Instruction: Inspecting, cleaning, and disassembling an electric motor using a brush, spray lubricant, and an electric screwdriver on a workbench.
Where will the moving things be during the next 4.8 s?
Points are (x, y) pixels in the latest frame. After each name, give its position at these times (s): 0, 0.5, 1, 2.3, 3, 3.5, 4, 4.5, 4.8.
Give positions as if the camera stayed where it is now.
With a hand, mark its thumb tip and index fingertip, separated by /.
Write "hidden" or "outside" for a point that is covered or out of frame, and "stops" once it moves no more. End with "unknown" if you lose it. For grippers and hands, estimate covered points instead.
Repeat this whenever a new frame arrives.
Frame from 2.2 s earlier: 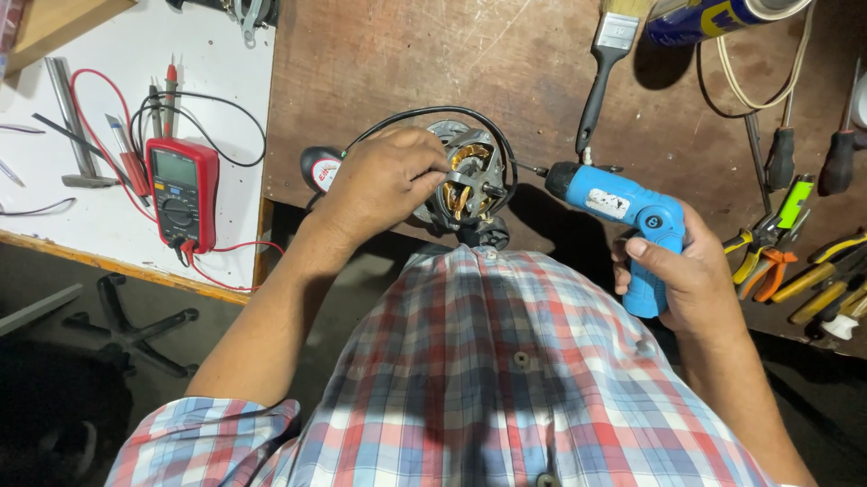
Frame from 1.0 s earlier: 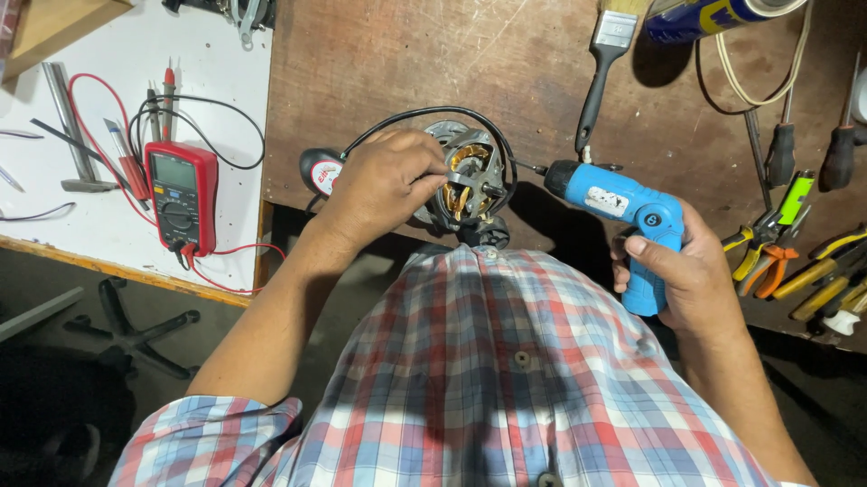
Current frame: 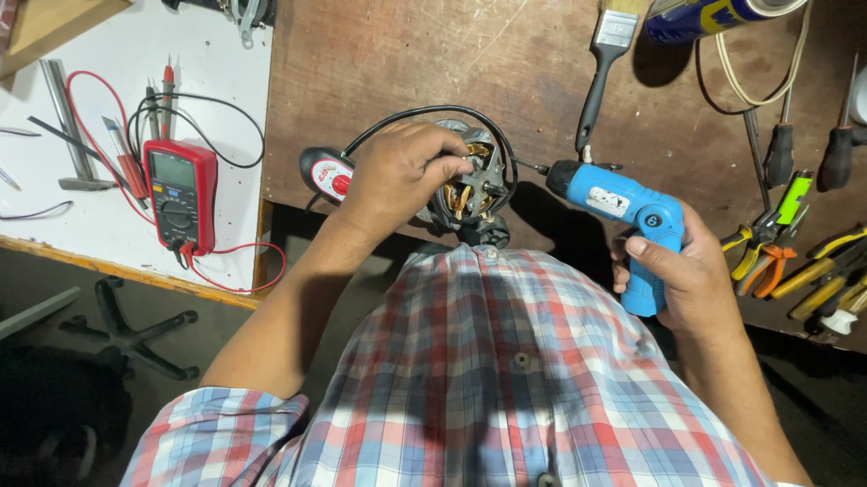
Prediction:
blue electric screwdriver: (627, 212) (630, 209) (608, 185) (610, 172) (611, 175) stops
long silver screw: (469, 158) (418, 44) (419, 51) stops
left hand: (468, 159)/(460, 154) (425, 51)/(410, 40) (448, 122)/(456, 111) (447, 135)/(471, 126) (456, 122)/(472, 119) (490, 129)/(507, 131) (491, 133)/(506, 139) stops
right hand: (630, 243)/(637, 212) (631, 244)/(639, 208) (613, 214)/(622, 172) (608, 206)/(629, 177) (609, 203)/(631, 179) (608, 205)/(631, 179) (610, 205)/(632, 179) stops

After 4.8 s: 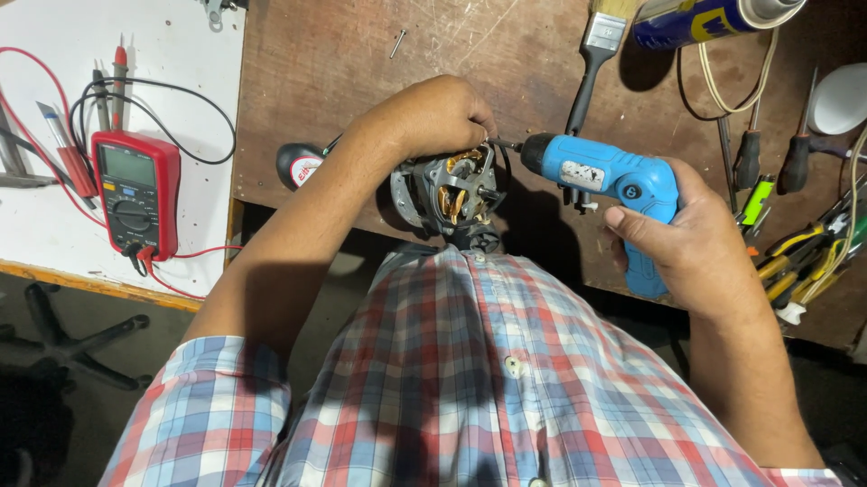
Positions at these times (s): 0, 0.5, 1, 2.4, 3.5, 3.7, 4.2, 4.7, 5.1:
blue electric screwdriver: (610, 180) (610, 181) (618, 182) (615, 242) (569, 250) stops
electric motor with copper windings: (450, 185) (449, 186) (450, 186) (454, 182) (453, 173) stops
long silver screw: (485, 138) (485, 140) (489, 138) (414, 50) hidden hidden hidden hidden hidden
left hand: (480, 135)/(494, 141) (481, 136)/(494, 141) (487, 141)/(492, 145) (426, 196)/(399, 156) (417, 194)/(417, 168) (416, 190)/(420, 168) (417, 191)/(419, 167) (417, 190)/(421, 168) (407, 184)/(408, 162)
right hand: (608, 212)/(628, 183) (609, 212)/(627, 183) (618, 214)/(636, 187) (621, 271)/(624, 236) (589, 295)/(592, 233) (588, 304)/(590, 240) (591, 301)/(595, 237) (588, 300)/(591, 235) (583, 296)/(590, 233)

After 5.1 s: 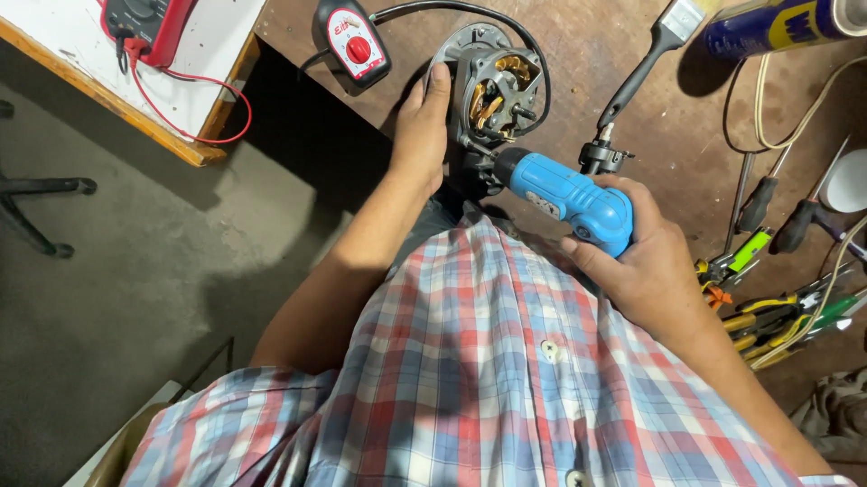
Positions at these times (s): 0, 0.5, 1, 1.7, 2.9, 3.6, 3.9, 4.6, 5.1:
blue electric screwdriver: (568, 195) (563, 196) (560, 202) (561, 207) (564, 209) (564, 209) (564, 209) (560, 207) (651, 217)
long silver screw: hidden hidden hidden hidden (474, 146) (473, 145) (473, 145) (470, 145) (478, 39)
left hand: (439, 66)/(440, 68) (453, 61)/(465, 65) (438, 96)/(437, 76) (464, 148)/(465, 131) (466, 142)/(469, 140) (466, 142)/(468, 139) (464, 141)/(471, 142) (463, 141)/(468, 139) (483, 141)/(477, 154)
right hand: (571, 243)/(600, 185) (571, 250)/(596, 186) (569, 255)/(592, 191) (569, 259)/(594, 195) (569, 262)/(596, 197) (568, 261)/(596, 196) (568, 261)/(595, 198) (566, 259)/(593, 194) (643, 255)/(671, 211)

